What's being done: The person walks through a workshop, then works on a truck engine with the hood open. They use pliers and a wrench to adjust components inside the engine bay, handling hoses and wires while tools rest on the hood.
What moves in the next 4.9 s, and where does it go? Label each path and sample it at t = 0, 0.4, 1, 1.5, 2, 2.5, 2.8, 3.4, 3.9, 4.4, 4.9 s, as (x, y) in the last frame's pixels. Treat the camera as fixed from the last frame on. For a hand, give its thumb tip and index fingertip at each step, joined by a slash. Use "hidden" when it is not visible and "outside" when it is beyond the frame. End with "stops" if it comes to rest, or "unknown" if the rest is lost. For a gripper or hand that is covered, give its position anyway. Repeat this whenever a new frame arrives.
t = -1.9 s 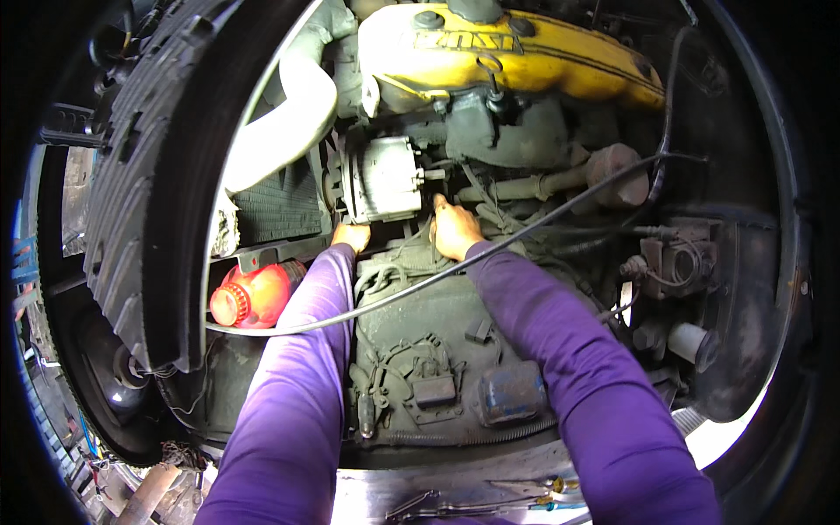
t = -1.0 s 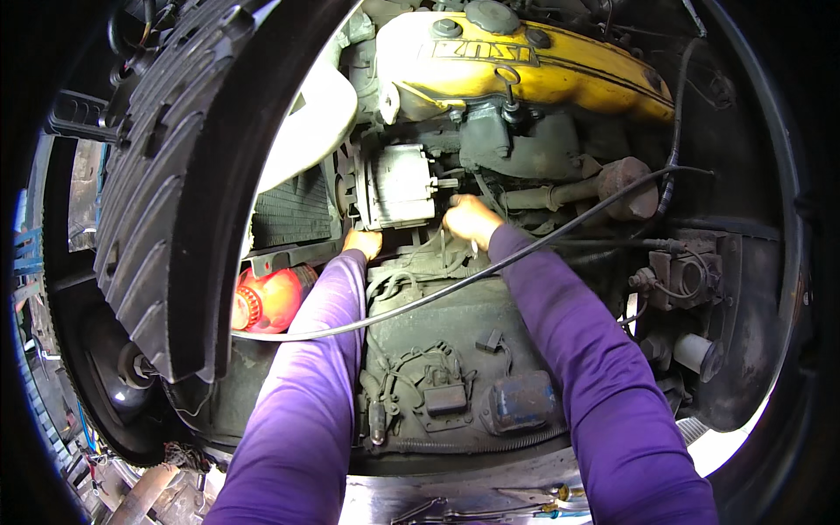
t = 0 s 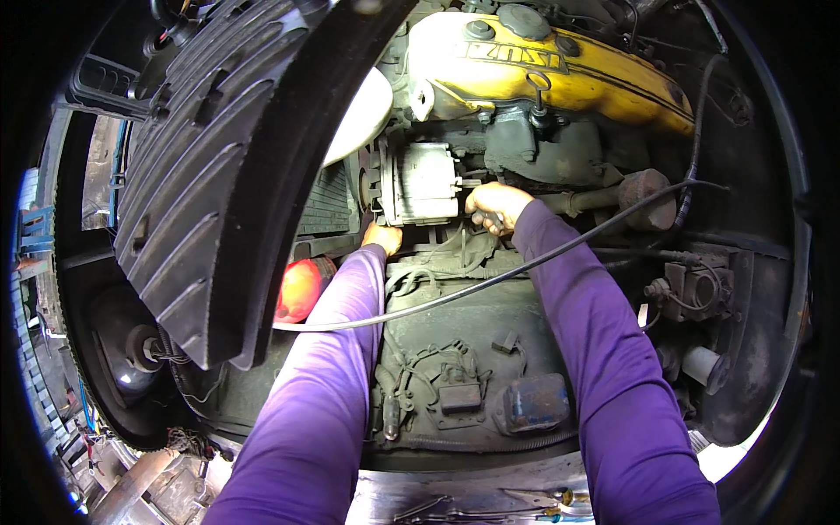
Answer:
metal socket ratchet wrench: (488, 214) (474, 233) (478, 225) (487, 204) (481, 223) (486, 235) (488, 230) (484, 234) (484, 230) (488, 213) (490, 217)
right hand: (469, 205)/(470, 209) (471, 229)/(472, 208) (471, 227)/(473, 199) (471, 191)/(469, 199) (464, 206)/(470, 212) (467, 228)/(462, 220) (466, 213)/(465, 213) (466, 220)/(464, 212) (467, 216)/(462, 211) (467, 201)/(464, 204) (466, 202)/(466, 204)

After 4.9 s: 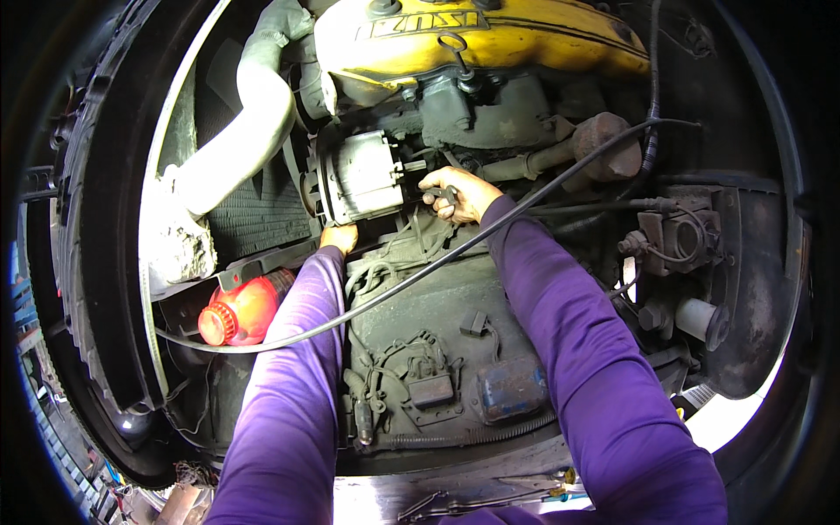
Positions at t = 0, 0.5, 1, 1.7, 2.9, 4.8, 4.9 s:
metal socket ratchet wrench: (446, 196) (441, 188) (443, 214) (441, 219) (448, 213) (528, 447) (519, 458)
left hand: (352, 233)/(348, 238) (352, 233)/(348, 239) (352, 233)/(347, 237) (347, 234)/(344, 239) (348, 233)/(346, 238) (463, 490)/(480, 486) (472, 510)/(486, 505)
right hand: (419, 184)/(420, 187) (425, 177)/(425, 183) (418, 202)/(417, 196) (428, 213)/(425, 183) (424, 205)/(425, 200) (554, 454)/(555, 439) (544, 466)/(543, 452)

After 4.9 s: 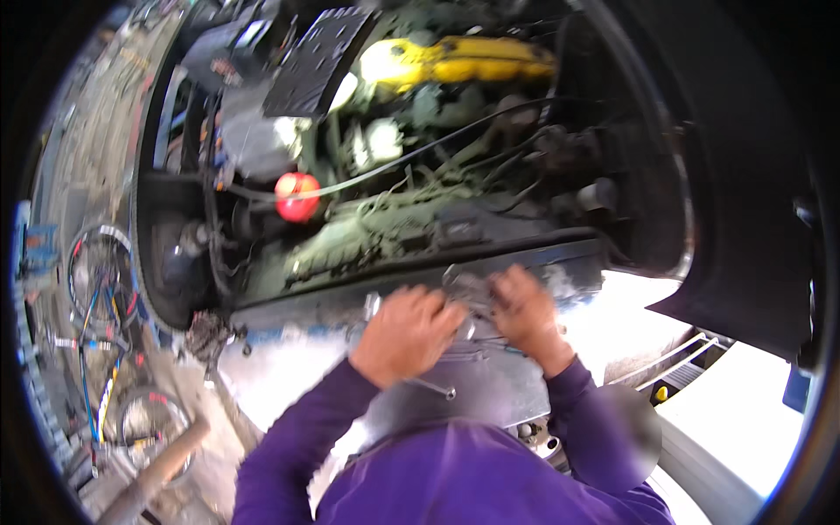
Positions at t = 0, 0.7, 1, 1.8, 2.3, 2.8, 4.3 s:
long silver combination wrench: (420, 316) hidden hidden hidden (411, 366) stops
left hand: (442, 322)/(451, 303) (423, 355)/(423, 331) (428, 338)/(420, 296) (436, 347)/(425, 311) (374, 197)/(368, 192) (355, 193)/(354, 194) (349, 178)/(353, 178)
right hand: (497, 297)/(491, 277) (462, 335)/(458, 312) (487, 322)/(498, 284) (502, 316)/(509, 284) (536, 252)/(551, 226) (538, 261)/(555, 235) (535, 263)/(556, 241)

